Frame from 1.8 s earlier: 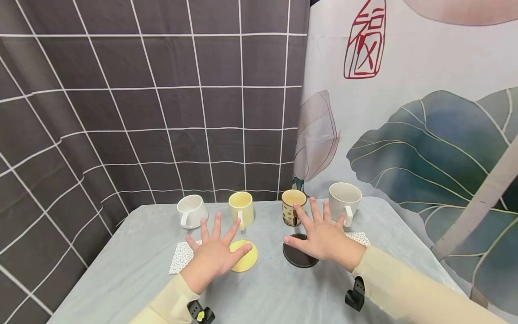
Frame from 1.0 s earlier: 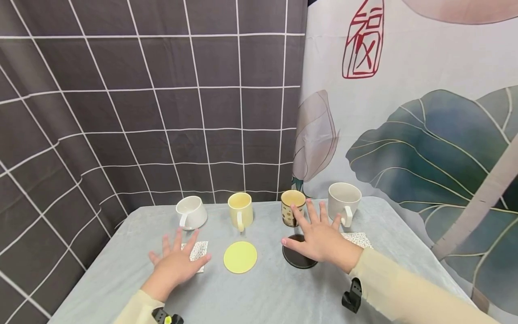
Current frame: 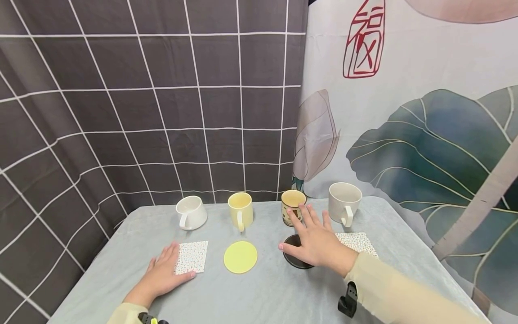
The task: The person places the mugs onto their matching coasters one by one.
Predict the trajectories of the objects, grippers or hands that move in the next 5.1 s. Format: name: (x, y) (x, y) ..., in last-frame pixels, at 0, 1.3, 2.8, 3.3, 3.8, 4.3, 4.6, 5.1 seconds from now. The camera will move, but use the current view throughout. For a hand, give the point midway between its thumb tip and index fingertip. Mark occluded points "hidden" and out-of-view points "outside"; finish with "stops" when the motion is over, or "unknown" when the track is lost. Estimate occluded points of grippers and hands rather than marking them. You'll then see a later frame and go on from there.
left hand: (188, 260) (186, 261) (185, 259) (173, 226) (179, 219) (186, 220) stops
right hand: (288, 227) (222, 256) (196, 289) unknown

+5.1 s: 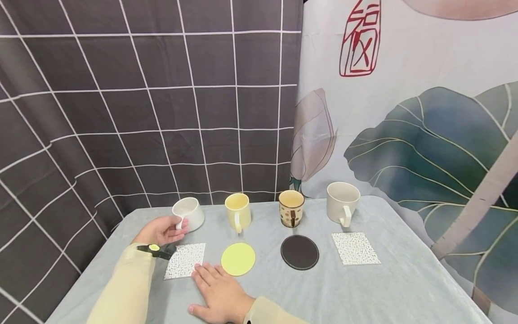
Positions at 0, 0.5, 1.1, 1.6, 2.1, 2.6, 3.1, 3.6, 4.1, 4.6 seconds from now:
white mug: (188, 214) (188, 214) (188, 213) (189, 214) (182, 218) (178, 231) (178, 240) (178, 244) stops
left hand: (185, 223) (185, 222) (184, 220) (187, 221) (178, 227) (171, 244) (172, 255) (172, 260) (172, 261) (164, 249)

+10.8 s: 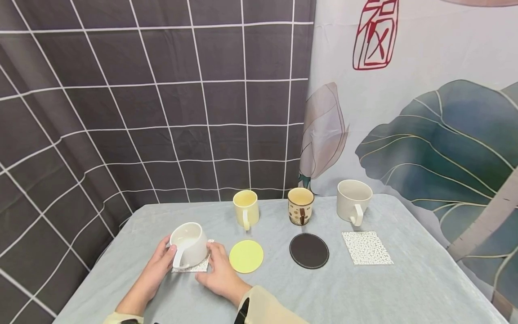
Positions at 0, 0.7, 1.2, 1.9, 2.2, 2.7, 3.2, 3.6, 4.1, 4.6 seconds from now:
left hand: (174, 241) (175, 241) (175, 240) (175, 240) (176, 240) (174, 238) (188, 232) (208, 232) (233, 240) (245, 248)
right hand: (202, 261) (203, 261) (203, 261) (203, 260) (203, 257) (207, 247) (210, 234) (229, 227) (254, 228) (259, 244)

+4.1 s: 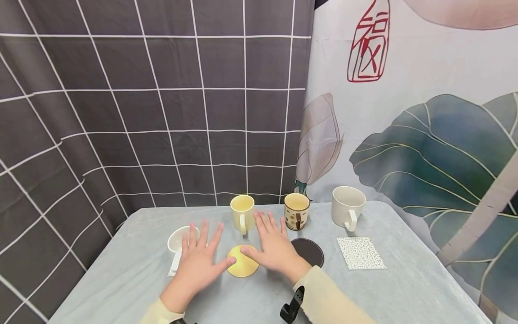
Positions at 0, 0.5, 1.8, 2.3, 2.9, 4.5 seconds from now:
left hand: (231, 243) (242, 251) (241, 262) (241, 262) (240, 236) (249, 221)
right hand: (252, 231) (256, 248) (255, 260) (253, 259) unknown

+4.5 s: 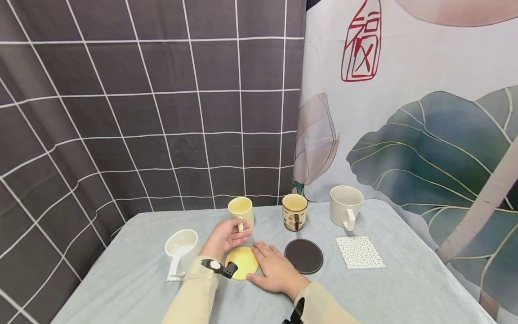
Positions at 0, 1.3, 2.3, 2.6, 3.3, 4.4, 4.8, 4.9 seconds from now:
plain yellow mug: (240, 213) (239, 221) (234, 233) (236, 238) (238, 246) stops
left hand: (247, 222) (243, 231) (239, 247) (241, 252) (243, 259) (232, 255) (227, 253) (230, 257)

